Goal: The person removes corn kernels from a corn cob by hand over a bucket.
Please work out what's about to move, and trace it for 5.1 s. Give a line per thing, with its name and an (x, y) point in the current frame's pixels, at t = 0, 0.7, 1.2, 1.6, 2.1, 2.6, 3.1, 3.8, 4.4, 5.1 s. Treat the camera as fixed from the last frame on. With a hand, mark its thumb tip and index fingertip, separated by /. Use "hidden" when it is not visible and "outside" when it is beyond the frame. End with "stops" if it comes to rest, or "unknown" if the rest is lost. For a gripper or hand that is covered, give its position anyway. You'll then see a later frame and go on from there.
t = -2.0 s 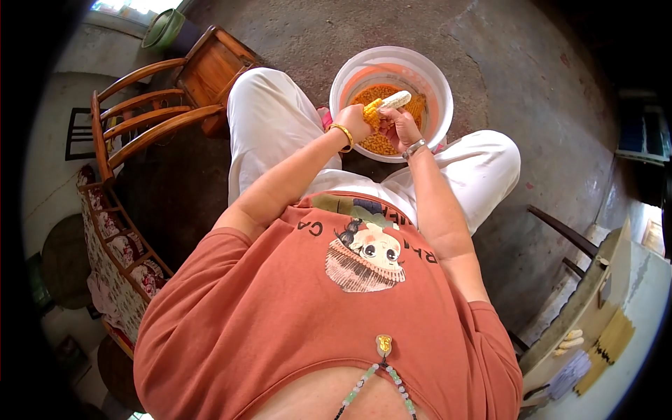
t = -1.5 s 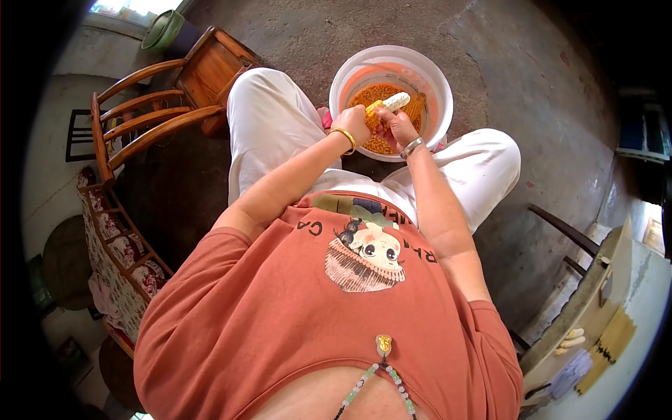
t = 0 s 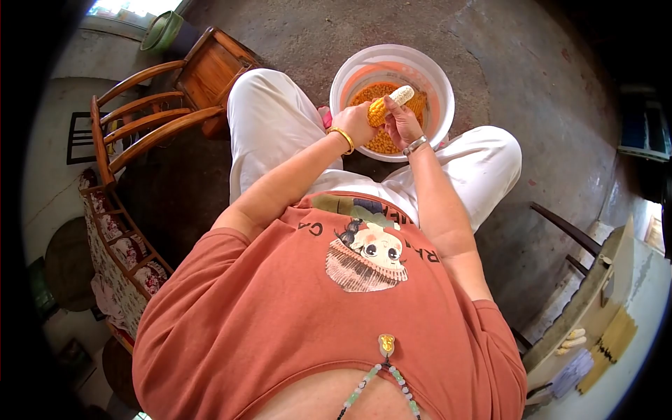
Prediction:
right hand: (388, 99)/(383, 98) (384, 98)/(379, 97) (380, 103)/(377, 101) (379, 96)/(372, 97) (375, 93)/(372, 94) (376, 96)/(375, 98) (377, 98)/(374, 101) (370, 106)/(364, 100) (376, 109)/(366, 101) (372, 103)/(366, 99)

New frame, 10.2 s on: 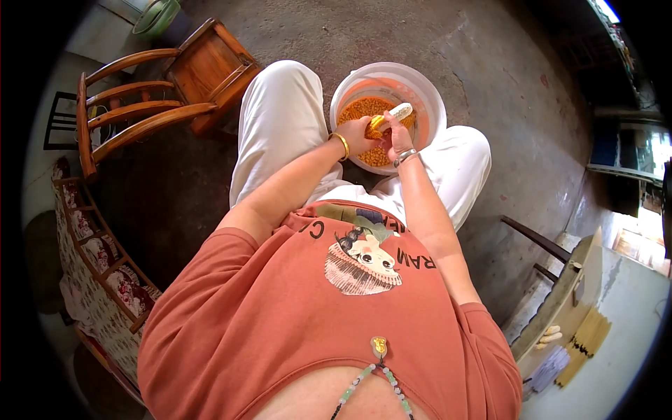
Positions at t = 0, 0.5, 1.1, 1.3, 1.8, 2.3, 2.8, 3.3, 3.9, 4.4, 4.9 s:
right hand: (386, 114)/(381, 115) (382, 113)/(376, 116) (374, 119)/(375, 117) (375, 119)/(374, 119) (379, 118)/(374, 115) (382, 116)/(374, 116) (383, 114)/(373, 114) (381, 116)/(374, 112) (378, 120)/(374, 117) stops

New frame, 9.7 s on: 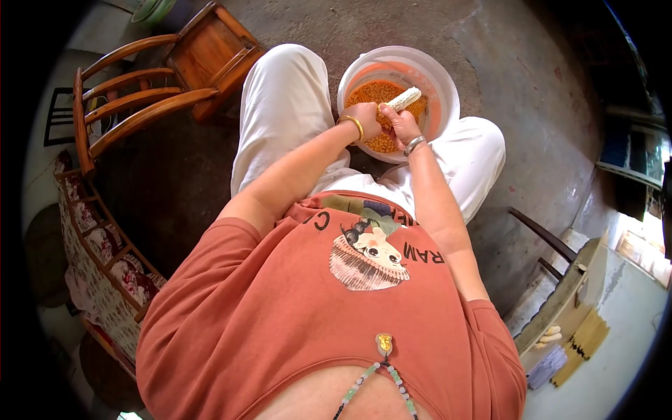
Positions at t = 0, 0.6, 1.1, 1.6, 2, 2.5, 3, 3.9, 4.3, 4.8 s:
left hand: (376, 126)/(371, 116) (373, 126)/(370, 118) (377, 123)/(371, 117) (374, 130)/(374, 123) (381, 131)/(380, 125) (389, 133)/(387, 132) (391, 136)/(389, 134) stops
right hand: (383, 105)/(381, 104) (389, 105)/(383, 103) (385, 107)/(381, 107) (397, 108)/(390, 107) (394, 105)/(386, 108) (392, 104)/(382, 112) (401, 106)/(387, 110) (398, 109)/(388, 115) (398, 108)/(386, 119) (391, 115)/(385, 114)

